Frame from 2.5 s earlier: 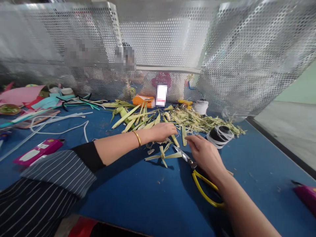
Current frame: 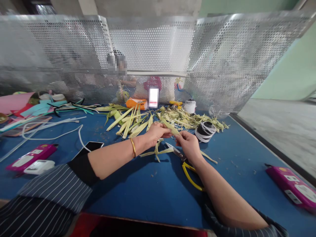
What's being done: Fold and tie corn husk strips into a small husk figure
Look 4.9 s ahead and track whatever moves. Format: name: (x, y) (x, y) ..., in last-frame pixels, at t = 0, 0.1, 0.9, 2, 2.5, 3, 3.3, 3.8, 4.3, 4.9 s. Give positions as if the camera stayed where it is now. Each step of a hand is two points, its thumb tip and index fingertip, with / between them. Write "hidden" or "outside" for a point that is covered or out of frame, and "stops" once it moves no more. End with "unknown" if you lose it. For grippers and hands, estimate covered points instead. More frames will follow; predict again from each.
pale cream husk strip: (209, 157) (209, 157) (209, 157) (209, 157) (192, 144) (179, 141) (175, 145) (175, 139) (170, 130) (171, 126)
left hand: (173, 131)/(172, 130) (173, 132)/(173, 130) (158, 117)/(158, 118) unknown
right hand: (175, 134)/(177, 139) (176, 133)/(177, 139) (177, 134)/(179, 141) (190, 130)/(190, 135) (198, 144)/(193, 145) (177, 136)/(177, 137) (170, 139)/(174, 140) (174, 134)/(176, 138) (176, 132)/(179, 136) (186, 128)/(186, 128)

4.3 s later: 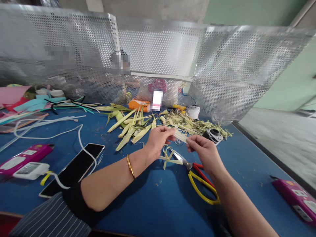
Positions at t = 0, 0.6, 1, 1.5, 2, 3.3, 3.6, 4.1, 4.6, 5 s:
pale cream husk strip: (181, 136) (182, 133) (186, 149) (186, 149) (183, 143) (182, 142) (182, 142) (183, 141) (181, 140) (178, 137)
left hand: (176, 129)/(173, 133) (168, 126)/(170, 130) (182, 134)/(180, 141) (183, 133)/(180, 144) (179, 130)/(178, 140) (174, 126)/(172, 135) (174, 126)/(172, 135) (175, 127)/(173, 136) (171, 124)/(170, 132) (172, 124)/(172, 132)
right hand: (185, 138)/(187, 143) (194, 135)/(193, 135) (184, 141)/(184, 141) (188, 138)/(188, 145) (183, 141)/(185, 146) (189, 138)/(189, 144) (188, 138)/(188, 142) (188, 139)/(189, 144) (200, 133)/(198, 136) (183, 139)/(184, 147)

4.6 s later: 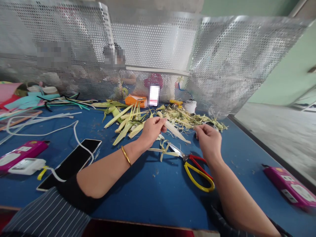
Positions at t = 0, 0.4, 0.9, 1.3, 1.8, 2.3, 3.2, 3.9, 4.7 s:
scissors with yellow and red handles: (191, 164) (191, 164) (191, 164) (191, 164) (191, 164) (191, 164) (194, 153) (190, 152) (209, 164)
pale cream husk strip: (175, 132) (173, 128) (177, 125) (176, 129) (179, 132) (172, 128) (167, 124) (164, 127) (162, 143)
left hand: (167, 117)/(166, 126) (168, 117)/(167, 126) (163, 120)/(164, 125) (166, 121)/(168, 121) (180, 133)/(177, 136) (171, 129)/(169, 131) (167, 126)/(165, 129) (170, 129)/(168, 132) (162, 155)/(157, 155)
right hand: (195, 126)/(194, 129) (179, 131)/(180, 140) (190, 126)/(189, 132) (193, 125)/(192, 133) (188, 129)/(188, 136) (191, 153)/(189, 149) (187, 160)/(187, 143) (180, 152)/(181, 145) (206, 166)/(206, 157)

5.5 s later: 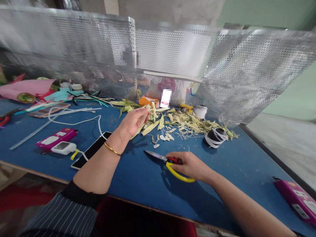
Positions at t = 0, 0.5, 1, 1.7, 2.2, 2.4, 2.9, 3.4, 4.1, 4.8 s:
scissors with yellow and red handles: (171, 163) (189, 144) (191, 137) (190, 140) (192, 140) (185, 146) (210, 159) (201, 152) (200, 147) (188, 137)
cross-shaped tied husk figure: (166, 136) (156, 121) stops
pale cream husk strip: (145, 117) (144, 119) (145, 121) (147, 128) (147, 126) (149, 126) (149, 127) (152, 125) (151, 126) (153, 129)
small husk offcuts: (164, 138) (175, 127) hidden hidden hidden hidden hidden hidden hidden hidden
left hand: (150, 108)/(148, 112) (150, 109)/(150, 112) (152, 112)/(150, 115) (153, 119)/(152, 121) (153, 117)/(152, 119) (154, 118)/(153, 119) (154, 117)/(153, 119) (155, 117)/(155, 120) (155, 117)/(155, 120) (157, 121)/(157, 123)
right hand: (174, 165)/(168, 157) (186, 145)/(183, 143) (188, 135)/(186, 136) (190, 139)/(188, 139) (191, 139)/(190, 137) (185, 144)/(183, 139) (209, 158)/(205, 151) (200, 151)/(198, 146) (201, 147)/(199, 144) (192, 134)/(195, 135)

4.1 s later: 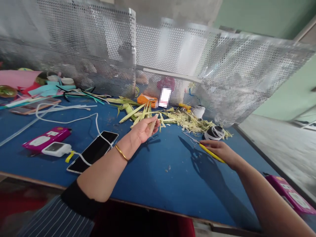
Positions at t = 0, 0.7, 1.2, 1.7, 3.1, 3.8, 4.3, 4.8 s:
scissors with yellow and red handles: (204, 147) (193, 137) stops
black spool of white thread: (214, 134) (214, 134) (221, 137) (248, 155) (240, 156) stops
cross-shaped tied husk figure: (162, 120) (162, 120) (162, 120) (162, 120) (183, 145) (182, 156) stops
pale cream husk strip: (153, 125) (154, 129) (156, 129) (158, 132) (164, 137) (183, 146) (184, 147) (182, 138)
left hand: (157, 117)/(157, 120) (159, 121)/(159, 123) (161, 122)/(161, 124) (163, 125)/(162, 126) (172, 132)/(170, 134) (187, 149)/(182, 151) (186, 152)/(183, 154) (185, 146)/(182, 150)
right hand: (202, 147)/(199, 143) (192, 134)/(194, 134) (217, 135)/(221, 130) (249, 158)/(244, 143) (184, 147)/(182, 148) (188, 139)/(188, 144) (188, 141)/(189, 144) (190, 143)/(190, 138)

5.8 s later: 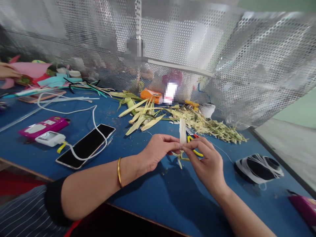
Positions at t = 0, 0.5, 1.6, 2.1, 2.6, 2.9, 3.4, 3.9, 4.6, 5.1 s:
right hand: (186, 147)/(185, 151) (186, 146)/(190, 142) (187, 149)/(182, 147) (188, 149)/(183, 150) (189, 146)/(187, 149) (188, 146)/(186, 148) (189, 147)/(185, 144) (189, 147)/(184, 149) (188, 145)/(186, 149) (188, 145)/(185, 145)

